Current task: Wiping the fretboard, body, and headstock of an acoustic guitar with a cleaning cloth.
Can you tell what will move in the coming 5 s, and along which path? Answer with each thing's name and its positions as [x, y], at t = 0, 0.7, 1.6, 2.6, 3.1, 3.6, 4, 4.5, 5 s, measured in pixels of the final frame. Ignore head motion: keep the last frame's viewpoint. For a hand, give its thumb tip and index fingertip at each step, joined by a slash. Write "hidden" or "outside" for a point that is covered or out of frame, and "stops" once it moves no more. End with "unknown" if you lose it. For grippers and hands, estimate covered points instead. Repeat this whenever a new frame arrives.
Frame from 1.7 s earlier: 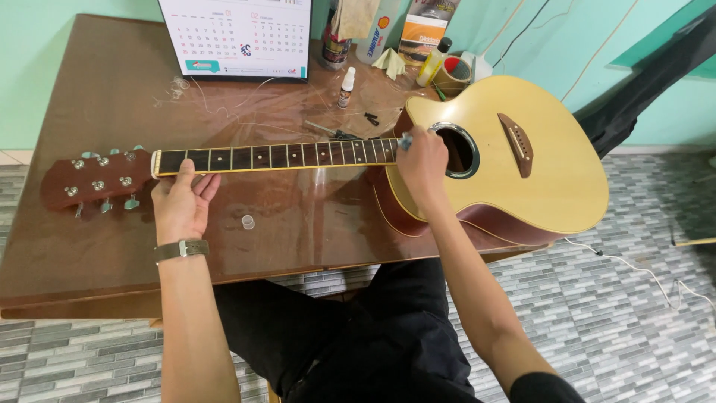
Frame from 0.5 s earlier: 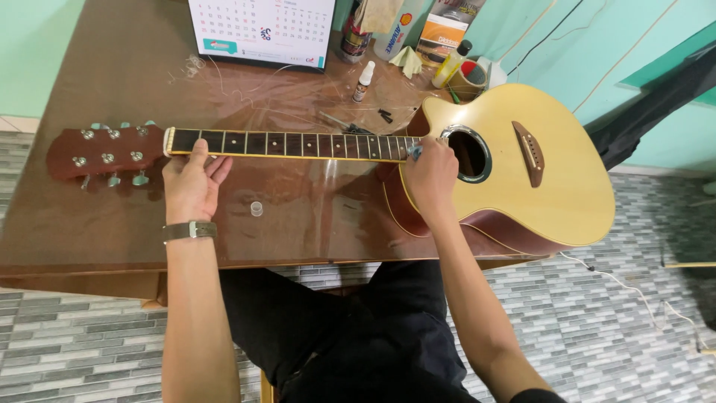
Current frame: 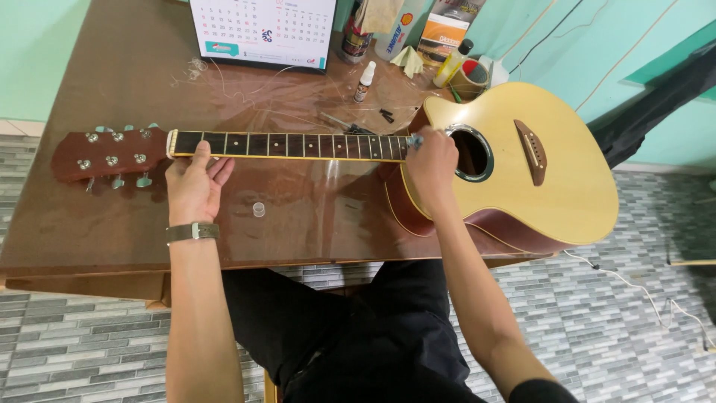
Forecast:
light blue cleaning cloth: [414, 141] [402, 148] [413, 124] [416, 148] [403, 128] [405, 127] [408, 132] [427, 155] [409, 135]
right hand: [416, 148]/[418, 142] [401, 157]/[409, 149] [407, 126]/[415, 121] [411, 149]/[415, 141] [401, 138]/[407, 129] [399, 137]/[406, 128] [402, 142]/[409, 133] [420, 151]/[426, 142] [404, 138]/[413, 133]

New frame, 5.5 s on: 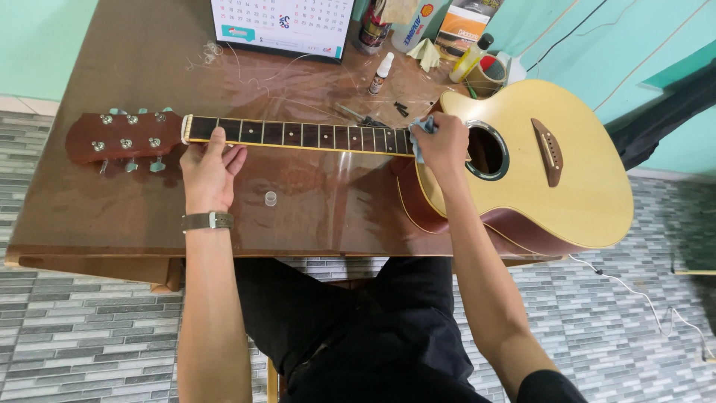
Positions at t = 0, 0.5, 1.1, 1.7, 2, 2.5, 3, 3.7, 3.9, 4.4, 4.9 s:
light blue cleaning cloth: [422, 133] [412, 155] [415, 154] [408, 128] [388, 132] [388, 121] [443, 143] [459, 138] [463, 137] [457, 133] [455, 130]
right hand: [415, 130]/[423, 128] [406, 152]/[410, 143] [410, 149]/[413, 139] [407, 131]/[411, 129] [382, 133]/[383, 129] [387, 141]/[375, 134] [458, 165]/[440, 154] [469, 148]/[457, 134] [473, 152]/[456, 137] [468, 132]/[454, 123] [440, 150]/[439, 137]

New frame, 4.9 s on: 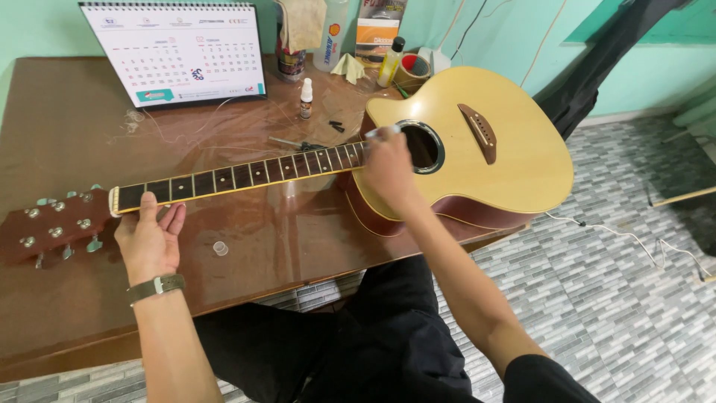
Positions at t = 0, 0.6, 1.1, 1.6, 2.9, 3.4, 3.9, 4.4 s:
light blue cleaning cloth: [380, 133] [395, 162] [396, 162] [405, 164] [384, 166] [383, 190] [456, 127] [422, 92]
right hand: [371, 155]/[369, 142] [422, 152]/[419, 149] [366, 185]/[392, 162] [371, 183]/[404, 161] [349, 201]/[388, 164] [360, 234]/[384, 188] [424, 141]/[450, 125] [400, 108]/[418, 86]

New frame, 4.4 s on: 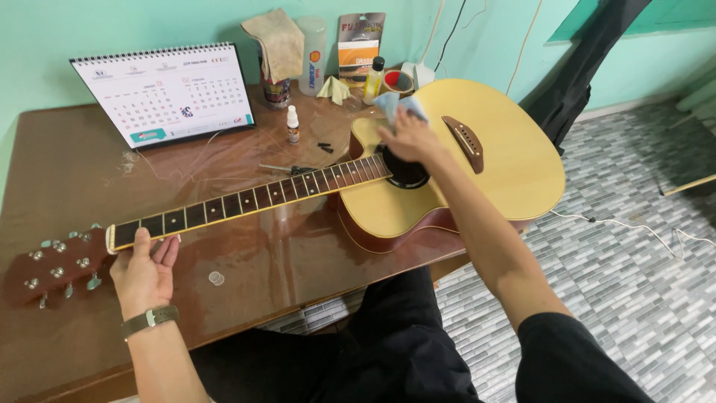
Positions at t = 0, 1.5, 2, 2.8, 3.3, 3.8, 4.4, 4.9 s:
light blue cleaning cloth: [399, 107] [436, 148] [345, 210] [263, 192] [231, 273] stops
small spray bottle with white top: [292, 124] [292, 124] [292, 124] [292, 124] [292, 124] [288, 127] [253, 208] [38, 262]
acoustic guitar: [378, 167] [376, 167] [372, 170] [357, 182] [362, 174] [354, 174] [355, 188] [360, 187]
right hand: [376, 126]/[394, 103] [417, 176]/[431, 150] [342, 246]/[333, 225] [272, 215]/[249, 203] [237, 249]/[228, 241] [282, 127]/[296, 119] [265, 188]/[245, 200] [37, 276]/[8, 257]

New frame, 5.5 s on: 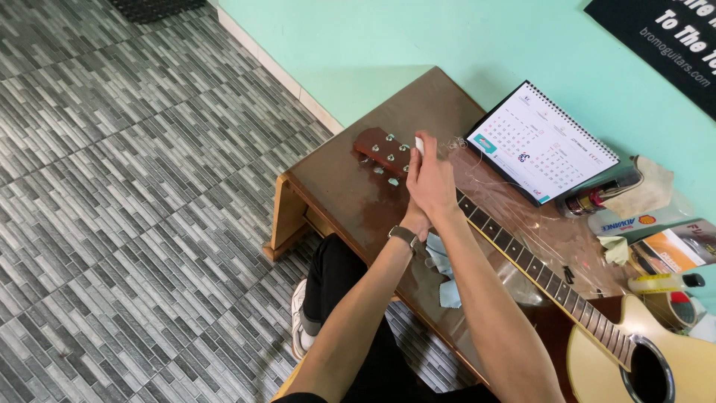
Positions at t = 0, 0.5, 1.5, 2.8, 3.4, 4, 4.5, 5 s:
light blue cleaning cloth: [443, 266] [443, 266] [443, 266] [443, 266] [443, 266] [437, 268] [478, 218] [481, 219]
small spray bottle with white top: [420, 150] [428, 162] [400, 150] [571, 210] [572, 242] stops
left hand: [432, 184]/[424, 183] [375, 208]/[373, 205] [445, 180]/[439, 180] [449, 194]/[440, 194] [443, 190]/[431, 188] [443, 192]/[432, 192] [440, 194]/[428, 196] [423, 215]/[419, 208]
right hand: [413, 150]/[414, 133] [431, 140]/[422, 125] [395, 154]/[393, 134] [564, 201]/[576, 194] [567, 242]/[592, 233] [445, 281]/[442, 268] [483, 243]/[486, 231] [486, 244]/[491, 230]

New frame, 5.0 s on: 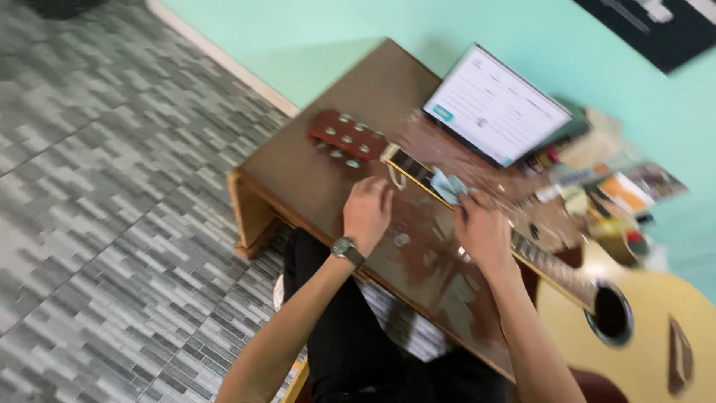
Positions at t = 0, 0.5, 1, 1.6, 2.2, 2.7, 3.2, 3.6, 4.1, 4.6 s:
light blue cleaning cloth: [447, 186] [449, 184] [451, 182] [474, 203] [399, 139] [337, 133] [332, 119] [325, 117] [317, 114] [320, 112]
acoustic guitar: [582, 291] [583, 283] [584, 282] [574, 278] [577, 281] [573, 276] [576, 279] stops
left hand: [390, 191]/[386, 185] [412, 167]/[409, 162] [394, 176]/[395, 170] [450, 201]/[459, 192] [365, 140]/[372, 141] [325, 132]/[316, 130] [333, 116]/[339, 128] [339, 152]/[340, 126] [331, 128]/[328, 120] [331, 125]/[329, 133]
right hand: [456, 210]/[459, 196] [453, 206]/[458, 193] [455, 205]/[457, 191] [556, 276]/[575, 263] [557, 286]/[578, 268] [556, 282]/[576, 265] [554, 282]/[576, 266] [553, 284]/[574, 268] [548, 279]/[574, 267] [556, 281]/[571, 264]

